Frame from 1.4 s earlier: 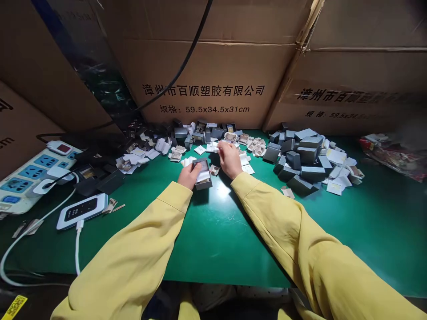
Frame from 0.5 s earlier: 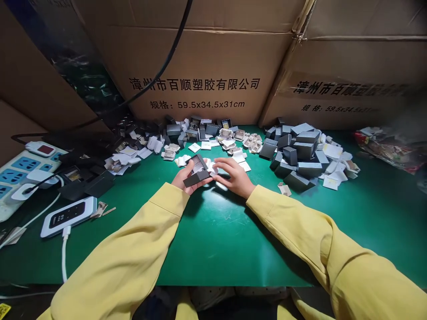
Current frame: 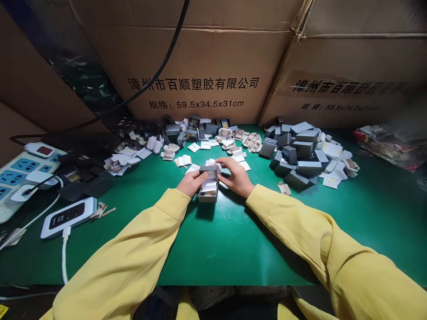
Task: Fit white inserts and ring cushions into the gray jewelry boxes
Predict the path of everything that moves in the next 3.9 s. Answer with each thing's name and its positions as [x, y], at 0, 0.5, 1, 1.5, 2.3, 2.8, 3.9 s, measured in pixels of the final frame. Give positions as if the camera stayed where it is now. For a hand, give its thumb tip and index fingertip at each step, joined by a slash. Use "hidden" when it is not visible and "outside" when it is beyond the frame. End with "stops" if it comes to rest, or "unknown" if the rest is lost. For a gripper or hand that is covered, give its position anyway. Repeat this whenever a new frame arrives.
gray jewelry box: [208, 184] [211, 188] [212, 187] [211, 187] [206, 184] [205, 179] [207, 175]
left hand: [210, 171]/[214, 169] [214, 175]/[218, 169] [215, 175]/[217, 165] [214, 175]/[218, 170] [208, 177]/[207, 171] [202, 172]/[204, 160] [212, 181]/[206, 163]
right hand: [217, 174]/[213, 164] [216, 174]/[212, 163] [217, 173]/[214, 161] [217, 175]/[209, 165] [220, 168]/[221, 152] [212, 179]/[211, 161] [213, 182]/[210, 159]

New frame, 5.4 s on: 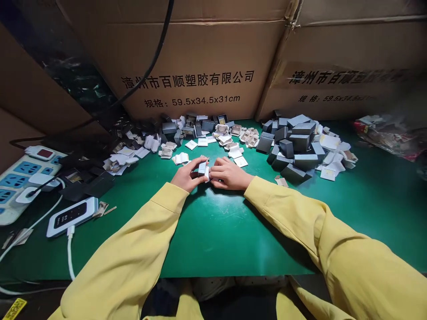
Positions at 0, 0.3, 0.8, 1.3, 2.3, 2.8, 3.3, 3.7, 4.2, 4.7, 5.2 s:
gray jewelry box: [205, 172] [205, 172] [208, 172] [207, 173] [205, 173] [205, 174] [209, 177] [214, 176] [211, 177] [217, 171] [211, 169]
white ring cushion: [207, 172] [212, 176] [215, 174] [214, 176] hidden hidden [213, 175] [217, 179] [215, 183] [218, 178] [213, 176]
right hand: [212, 182]/[212, 181] [216, 178]/[211, 174] [211, 182]/[207, 169] [211, 184]/[208, 177] [210, 183]/[208, 182] [215, 188]/[207, 184] [221, 171]/[215, 168] [220, 168]/[216, 173] [215, 176]/[213, 177] [221, 170]/[218, 170] [218, 172]/[215, 166]

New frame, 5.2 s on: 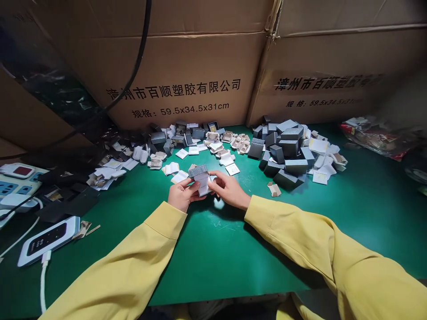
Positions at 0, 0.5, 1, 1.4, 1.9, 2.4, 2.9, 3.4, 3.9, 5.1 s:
gray jewelry box: [201, 180] [206, 181] [205, 185] [201, 178] [206, 190] [210, 188] [210, 185] [211, 184] [293, 131] [238, 130]
left hand: [202, 183]/[201, 178] [203, 182]/[205, 177] [207, 185]/[207, 180] [204, 183]/[201, 177] [204, 183]/[210, 178] [211, 200]/[209, 176] [212, 198]/[207, 173] [216, 197]/[207, 167] [297, 147]/[310, 113] [160, 174]/[158, 164]
right hand: [208, 183]/[205, 177] [210, 183]/[206, 176] [210, 183]/[208, 181] [210, 180]/[209, 175] [213, 181]/[205, 176] [208, 192]/[208, 194] [215, 191]/[213, 187] [211, 199]/[209, 177] [299, 137]/[295, 129] [198, 171]/[194, 171]

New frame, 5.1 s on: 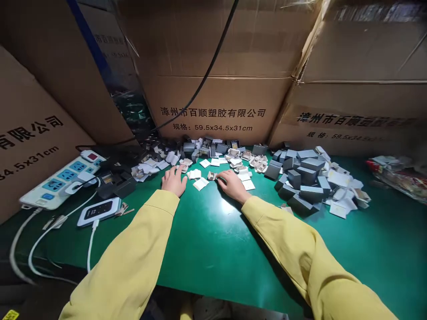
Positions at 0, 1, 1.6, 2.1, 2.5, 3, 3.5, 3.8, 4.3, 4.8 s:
gray jewelry box: [189, 148] [190, 149] [217, 164] [220, 182] [219, 176] [219, 176] [220, 178] [218, 180] [218, 180] [219, 177]
white square insert: [201, 184] [221, 174] [227, 166] [224, 166] [226, 169] [224, 171] [221, 174] [218, 176] [218, 175] hidden
left hand: [186, 176]/[186, 167] [201, 159]/[195, 153] [216, 168]/[210, 162] [215, 173]/[220, 176] [220, 178]/[217, 171] [223, 185]/[218, 172] [219, 178]/[216, 172] [220, 180]/[214, 175] [219, 181]/[216, 172] [212, 173]/[218, 167]
right hand: [218, 180]/[214, 178] [226, 173]/[221, 170] [231, 173]/[225, 167] [230, 172]/[225, 169] [231, 172]/[226, 167] [226, 175]/[228, 165] [223, 179]/[225, 164] [221, 182]/[222, 166] [221, 180]/[218, 180] [222, 179]/[221, 180]

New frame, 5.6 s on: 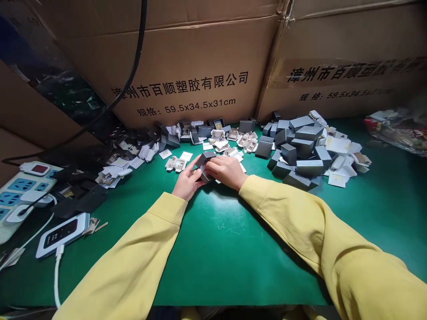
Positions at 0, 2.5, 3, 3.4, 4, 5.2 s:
gray jewelry box: [206, 165] [203, 167] [214, 175] [213, 175] [215, 175] [221, 177]
white square insert: hidden [200, 163] [212, 171] hidden hidden hidden
white square insert: hidden [239, 169] [237, 168] [229, 174] [230, 167] [220, 175]
left hand: [204, 169]/[201, 156] [207, 172]/[205, 159] [214, 178]/[216, 165] [214, 176]/[214, 165] [215, 176]/[215, 166] [217, 179]/[220, 167]

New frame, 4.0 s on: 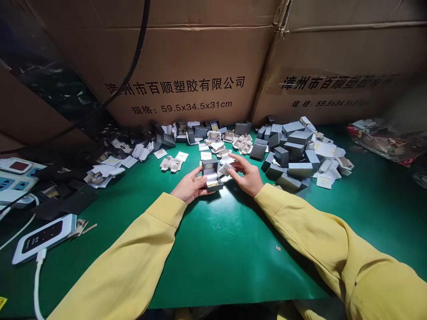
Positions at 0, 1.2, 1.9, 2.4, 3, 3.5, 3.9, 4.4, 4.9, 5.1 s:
gray jewelry box: [211, 175] [218, 177] [220, 185] [206, 181] [203, 178] [200, 176] [199, 177] [209, 185] stops
white square insert: [226, 168] [216, 176] [218, 180] [204, 175] [202, 174] [199, 172] [197, 172] [208, 179] stops
left hand: [211, 177]/[211, 166] [213, 179]/[217, 167] [218, 186]/[220, 173] [210, 172]/[210, 169] [205, 168]/[207, 169] [201, 166]/[205, 167] [198, 166]/[202, 166] [209, 175]/[211, 172] stops
right hand: [229, 170]/[226, 158] [223, 170]/[222, 172] [224, 173]/[223, 171] [233, 164]/[227, 159] [227, 162]/[229, 152] [224, 172]/[220, 170] [224, 166]/[223, 169] [230, 160]/[229, 160] [235, 157]/[230, 157] [236, 157]/[232, 158]

